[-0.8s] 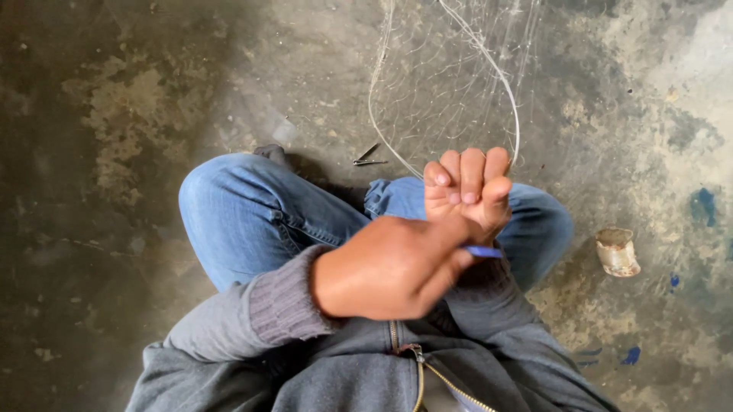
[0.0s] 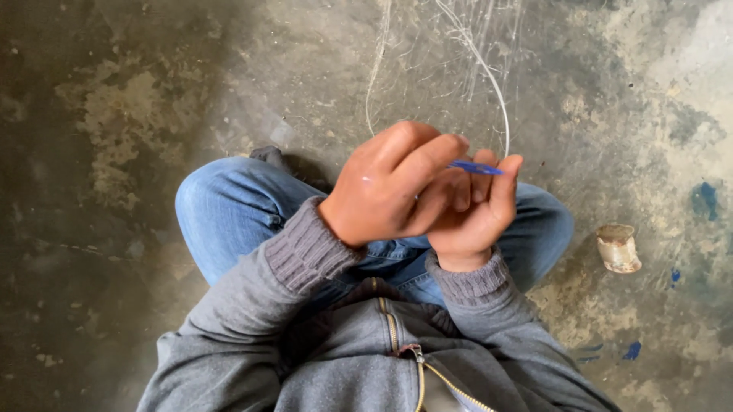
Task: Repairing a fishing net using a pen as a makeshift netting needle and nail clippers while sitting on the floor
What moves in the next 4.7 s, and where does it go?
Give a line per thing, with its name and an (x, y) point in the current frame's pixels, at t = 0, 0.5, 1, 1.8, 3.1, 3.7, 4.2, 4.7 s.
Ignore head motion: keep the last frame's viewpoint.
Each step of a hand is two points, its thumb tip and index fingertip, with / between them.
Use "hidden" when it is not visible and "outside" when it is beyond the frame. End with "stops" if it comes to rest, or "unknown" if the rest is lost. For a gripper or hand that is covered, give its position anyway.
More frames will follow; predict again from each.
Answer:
blue pen netting needle: (467, 166) (445, 159) (474, 170) (400, 191) (386, 290) (454, 253) (446, 241) (433, 140)
left hand: (444, 168)/(458, 145) (412, 150)/(428, 115) (491, 165)/(482, 161) (415, 203)/(417, 186) (397, 286)/(420, 301) (443, 260)/(447, 240) (438, 248)/(450, 233) (424, 144)/(427, 138)
right hand: (517, 161)/(484, 195) (523, 177)/(483, 199) (499, 171)/(483, 181) (495, 164)/(479, 143) (505, 159)/(489, 182) (477, 168)/(477, 176) (517, 157)/(481, 171) (529, 175)/(470, 183)

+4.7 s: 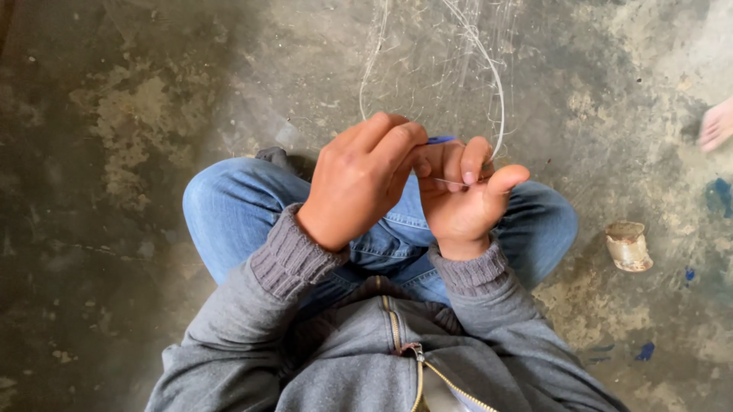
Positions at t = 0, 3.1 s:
blue pen netting needle: (431, 141) (417, 203)
clear fishing net with white cord: (434, 80) (449, 74)
left hand: (422, 145)/(425, 139) (396, 204)/(411, 200)
right hand: (527, 175)/(469, 183) (512, 200)/(482, 209)

